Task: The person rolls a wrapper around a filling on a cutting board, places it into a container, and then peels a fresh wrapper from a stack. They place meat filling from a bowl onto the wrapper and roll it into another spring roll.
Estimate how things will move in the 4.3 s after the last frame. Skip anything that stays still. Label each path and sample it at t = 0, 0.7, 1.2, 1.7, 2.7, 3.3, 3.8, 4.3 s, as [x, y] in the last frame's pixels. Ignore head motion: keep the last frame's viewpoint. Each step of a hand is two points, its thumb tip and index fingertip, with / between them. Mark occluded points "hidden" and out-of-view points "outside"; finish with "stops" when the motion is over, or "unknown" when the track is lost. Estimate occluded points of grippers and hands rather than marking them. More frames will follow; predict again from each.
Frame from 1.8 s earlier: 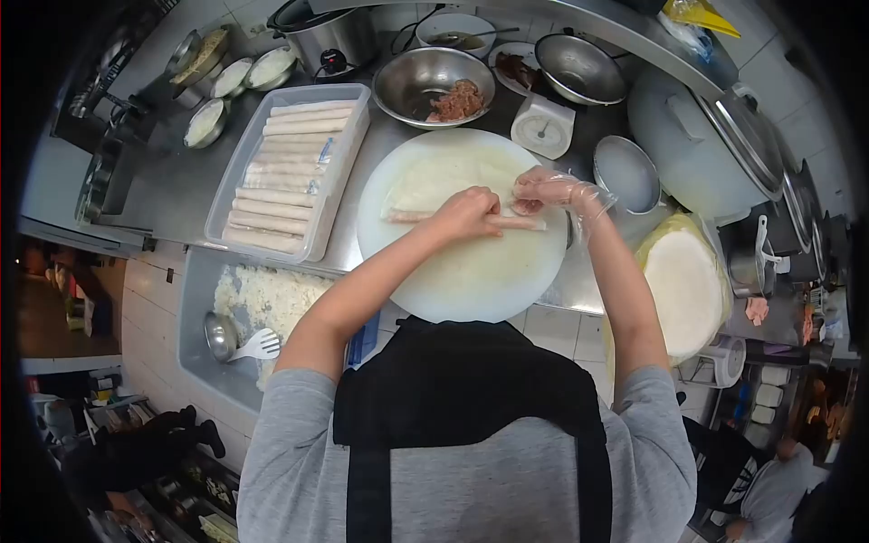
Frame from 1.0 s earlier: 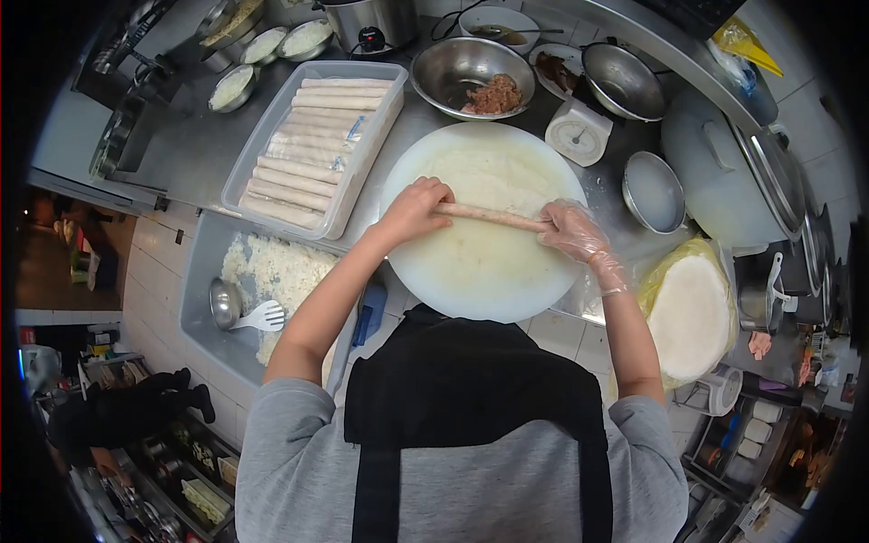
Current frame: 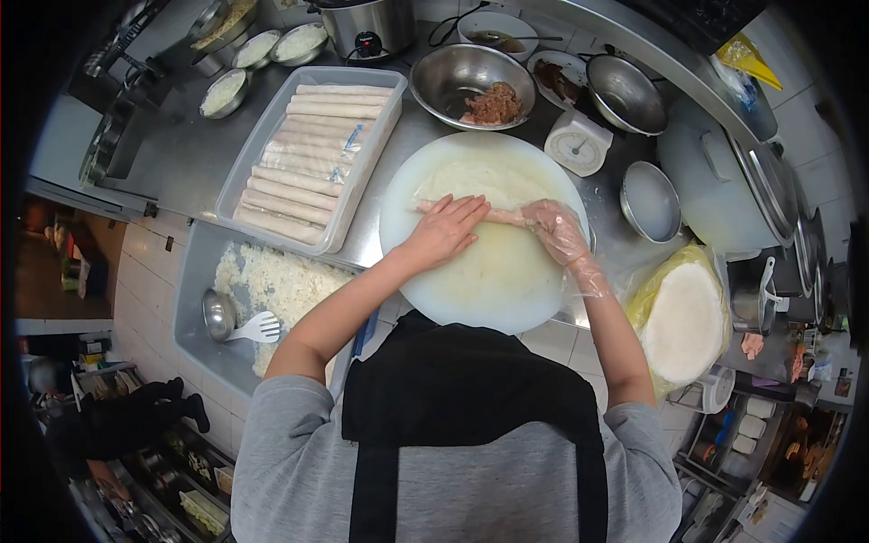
long pale spring roll: [490, 214] [485, 197] [489, 197] [485, 243] [503, 250] [493, 254] [487, 250] [491, 246]
left hand: [473, 239]/[487, 204] [475, 210]/[491, 193] [471, 198]/[490, 187] [464, 254]/[486, 233] [591, 318]/[624, 283] [503, 267]/[509, 250] [485, 255]/[492, 243] [492, 278]/[501, 239]
right hand: [531, 225]/[525, 210] [528, 211]/[525, 198] [540, 209]/[535, 199] [532, 255]/[532, 245] [655, 201]/[635, 189] [525, 225]/[531, 235] [522, 256]/[518, 243] [624, 193]/[618, 189]

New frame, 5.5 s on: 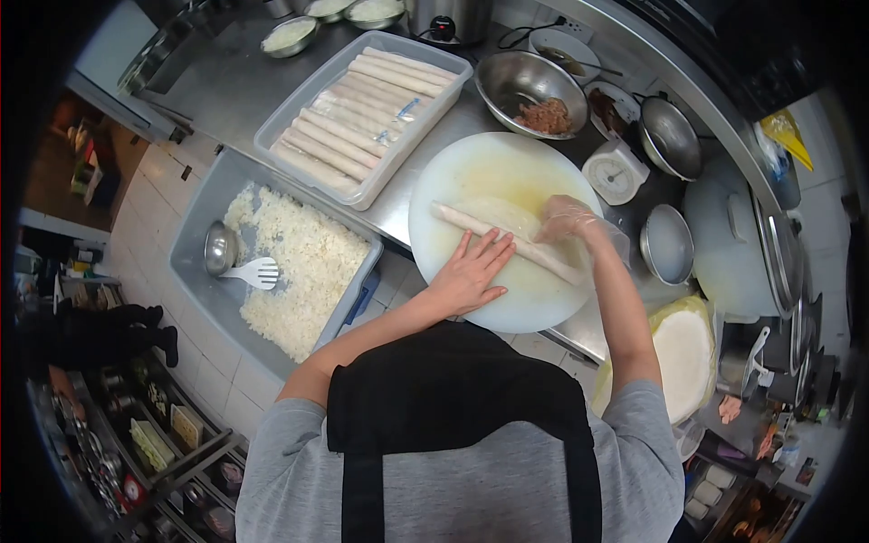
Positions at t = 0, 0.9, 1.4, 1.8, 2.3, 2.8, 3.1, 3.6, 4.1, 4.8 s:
right hand: [533, 234]/[544, 222] [657, 252]/[674, 245] [486, 208]/[502, 198] [465, 210]/[482, 196] [469, 212]/[492, 198] [662, 240]/[672, 243] [661, 246]/[672, 252] [559, 264]/[571, 250] [556, 245]/[571, 237] [561, 243]/[567, 241]

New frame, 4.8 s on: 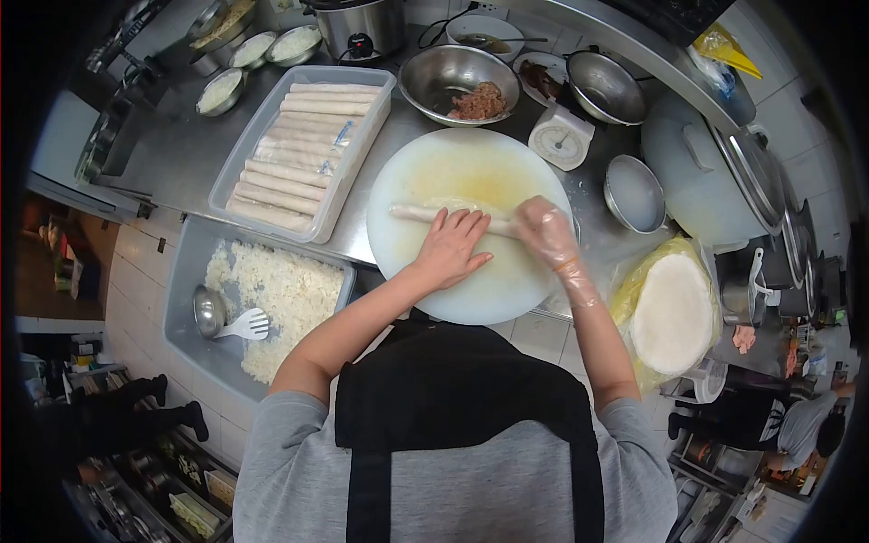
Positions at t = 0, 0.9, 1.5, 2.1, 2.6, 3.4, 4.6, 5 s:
long pale spring roll: [475, 223] [474, 201] [471, 207] [484, 177] [535, 171] [513, 150] [549, 191] [541, 209]
left hand: [485, 257]/[485, 217] [464, 201]/[473, 193] [475, 245]/[485, 212] [529, 200]/[529, 168] [570, 184]/[564, 172] [493, 58]/[511, 74] [593, 188]/[596, 177] [595, 181]/[590, 186]
right hand: [520, 222]/[526, 219] [498, 201]/[496, 196] [498, 216]/[498, 211] [584, 253]/[584, 244] [581, 232]/[583, 206] [537, 235]/[531, 208] [563, 217]/[581, 175] [588, 172]/[585, 157]

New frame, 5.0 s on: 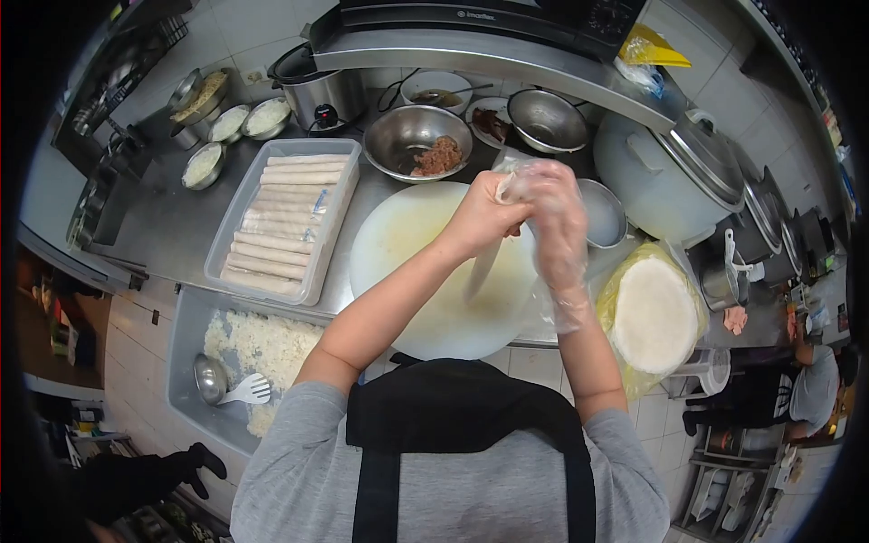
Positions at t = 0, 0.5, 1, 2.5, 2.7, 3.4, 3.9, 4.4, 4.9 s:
long pale spring roll: [492, 244] [485, 253] [492, 254] [483, 240] [484, 245] [480, 244] [479, 253] [462, 241] [456, 238]
left hand: [536, 210]/[532, 216] [537, 224]/[540, 218] [534, 210]/[537, 200] [532, 225]/[538, 227] [540, 233]/[537, 231] [537, 222]/[521, 230] [515, 201]/[518, 200] [515, 234]/[514, 231] [506, 215]/[513, 214]
right hand: [523, 204]/[521, 191] [498, 229]/[501, 195] [500, 251]/[479, 251] [510, 236]/[513, 209] [524, 224]/[515, 200] [525, 225]/[517, 188] [480, 260]/[462, 257] [486, 242]/[485, 217] [474, 229]/[477, 200]

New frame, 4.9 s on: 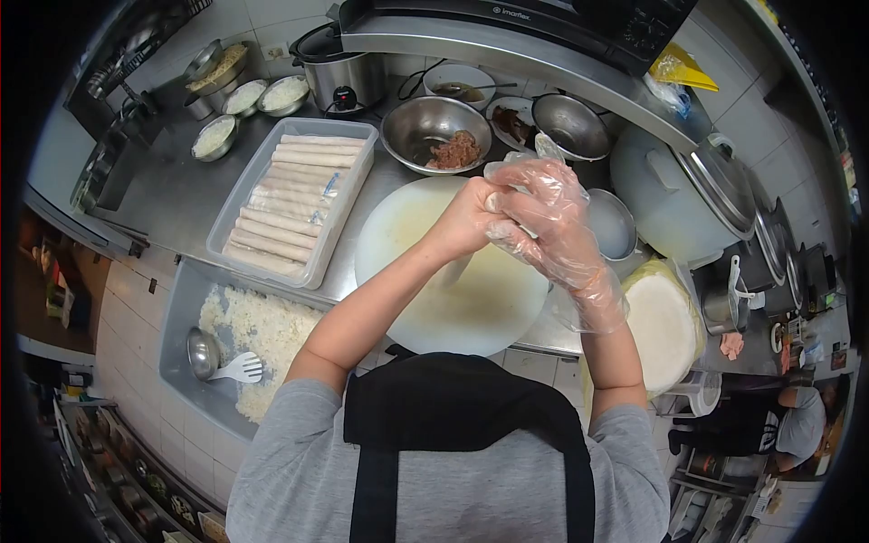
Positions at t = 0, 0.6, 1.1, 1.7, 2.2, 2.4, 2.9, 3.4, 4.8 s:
long pale spring roll: [472, 238] [479, 236] [473, 240] [474, 245] [478, 237] [478, 238] [481, 244] [485, 222] [470, 251]
left hand: [525, 219]/[532, 219] [361, 208]/[445, 212] [513, 238]/[512, 234] [505, 245]/[512, 232] [517, 228]/[521, 223] [522, 228]/[519, 228] [527, 236]/[523, 237] [520, 193]/[517, 151] [531, 240]/[527, 238]
right hand: [493, 230]/[499, 201] [555, 225]/[541, 214] [523, 196]/[515, 170] [489, 282]/[486, 252] [488, 246]/[499, 214] [491, 232]/[501, 214] [512, 237]/[513, 213] [482, 230]/[475, 218] [512, 243]/[513, 216]

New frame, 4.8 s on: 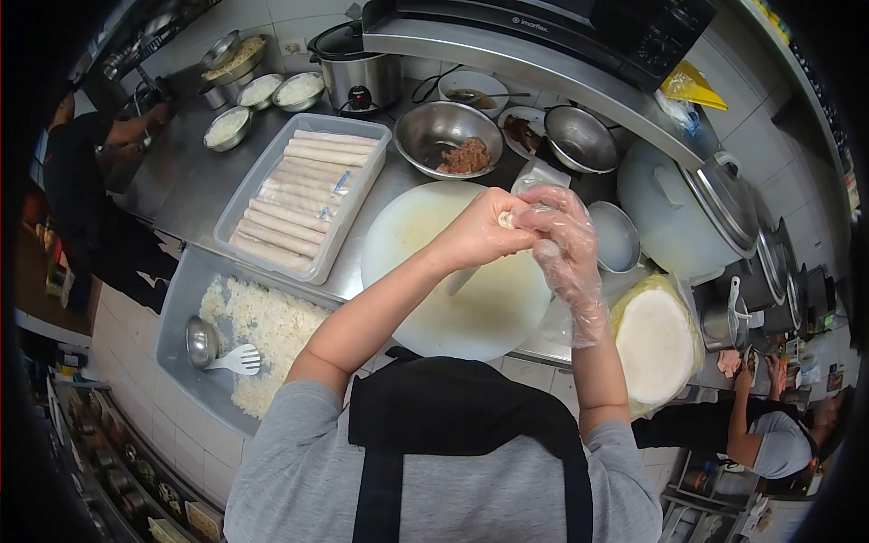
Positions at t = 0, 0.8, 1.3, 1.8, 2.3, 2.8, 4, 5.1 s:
long pale spring roll: [479, 254] [494, 275] [492, 280] [499, 279] [506, 276] [448, 253] [338, 209] [313, 147]
left hand: [539, 246]/[535, 244] [544, 252]/[532, 259] [533, 257]/[536, 247] [530, 248]/[527, 253] [526, 269]/[523, 264] [448, 207]/[429, 165] [222, 171]/[249, 143] [281, 186]/[285, 181]
right hand: [522, 247]/[523, 222] [519, 266]/[504, 252] [517, 267]/[516, 250] [493, 270]/[506, 247] [513, 295]/[508, 259] [447, 289]/[431, 265] [341, 227]/[329, 198] [335, 134]/[336, 133]

